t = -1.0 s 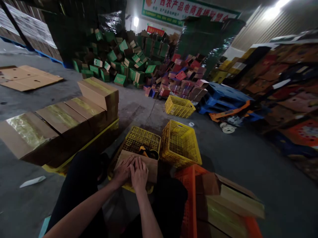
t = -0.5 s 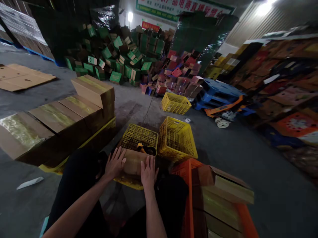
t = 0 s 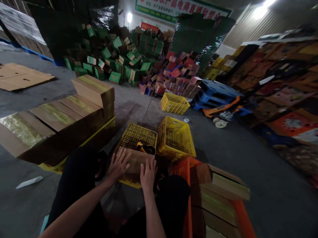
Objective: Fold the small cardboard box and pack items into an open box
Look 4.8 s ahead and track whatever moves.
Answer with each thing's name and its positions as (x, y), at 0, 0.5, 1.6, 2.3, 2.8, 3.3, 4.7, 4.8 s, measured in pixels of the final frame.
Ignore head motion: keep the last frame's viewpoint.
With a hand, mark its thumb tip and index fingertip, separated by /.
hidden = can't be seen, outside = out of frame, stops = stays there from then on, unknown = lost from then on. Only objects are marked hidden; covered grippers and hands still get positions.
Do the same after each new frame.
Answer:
left hand: (127, 163)/(130, 153) (130, 171)/(135, 162) (127, 163)/(130, 154) (123, 157)/(120, 148) (128, 163)/(128, 154) (138, 167)/(142, 160) (125, 161)/(119, 152) (125, 161)/(119, 152)
right hand: (143, 164)/(147, 158) (133, 169)/(130, 165) (129, 162)/(133, 154) (147, 158)/(153, 155) (139, 166)/(146, 159) (139, 171)/(142, 163) (149, 171)/(151, 168) (149, 173)/(151, 170)

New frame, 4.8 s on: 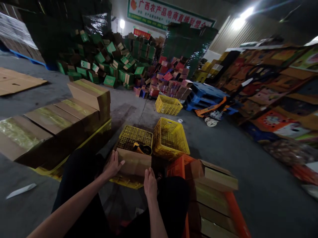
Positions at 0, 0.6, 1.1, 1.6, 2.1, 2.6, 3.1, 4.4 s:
left hand: (123, 161)/(117, 152) (123, 161)/(117, 152) (123, 161)/(117, 152) (125, 163)/(118, 152) (125, 163)/(119, 151) (126, 167)/(130, 157) (122, 165)/(121, 154) (111, 151)/(115, 148)
right hand: (146, 170)/(148, 167) (150, 169)/(147, 169) (155, 170)/(149, 170) (151, 164)/(149, 165) (135, 162)/(143, 156) (124, 166)/(129, 158) (139, 169)/(144, 162) (114, 163)/(114, 152)

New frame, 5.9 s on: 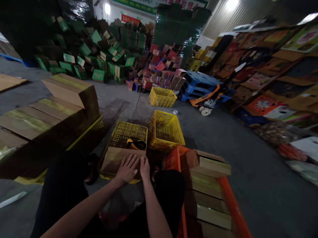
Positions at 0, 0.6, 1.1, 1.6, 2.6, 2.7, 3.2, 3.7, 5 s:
left hand: (136, 169)/(139, 159) (119, 164)/(116, 152) (119, 163)/(115, 152) (119, 163)/(115, 152) (120, 162)/(115, 151) (120, 162)/(116, 151) (120, 162)/(116, 151) (120, 163)/(115, 151) (106, 155)/(108, 152)
right hand: (143, 157)/(143, 156) (146, 157)/(142, 160) (143, 160)/(142, 162) (142, 163)/(142, 165) (142, 161)/(146, 158) (142, 159)/(146, 156) (143, 155)/(146, 153) (144, 159)/(146, 159) (141, 158)/(144, 159)

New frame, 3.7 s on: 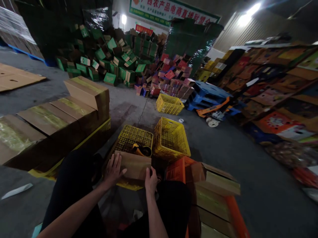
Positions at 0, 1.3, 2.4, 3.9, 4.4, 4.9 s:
small taped cardboard box: (133, 167) (131, 165) (129, 166) (130, 165) (122, 152) (72, 146)
left hand: (125, 168)/(121, 156) (112, 158)/(114, 156) (108, 155)/(112, 156) (116, 154)/(117, 151) (100, 149)/(97, 143) unknown
right hand: (150, 168)/(150, 167) (146, 165)/(148, 166) (144, 163)/(147, 164) unknown

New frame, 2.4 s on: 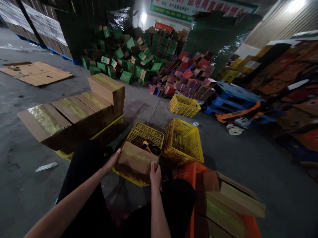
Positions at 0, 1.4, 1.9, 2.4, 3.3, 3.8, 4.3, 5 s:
small taped cardboard box: (138, 163) (140, 160) (135, 147) (98, 134) (63, 123) (71, 108) (84, 95) (94, 90)
left hand: (120, 149)/(123, 150) (127, 148)/(128, 146) (114, 142)/(111, 135) unknown

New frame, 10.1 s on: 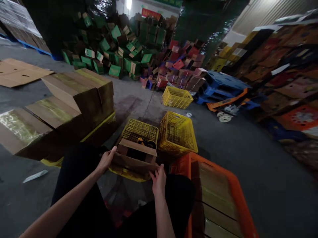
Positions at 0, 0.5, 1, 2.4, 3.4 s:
left hand: (116, 148)/(118, 155) (119, 164)/(120, 152) (119, 170)/(120, 154) (127, 166)/(132, 154) (122, 151)/(119, 141)
right hand: (162, 165)/(157, 164) (152, 176)/(152, 164) (152, 185)/(146, 166) (142, 152)/(143, 142) (142, 153)/(144, 141)

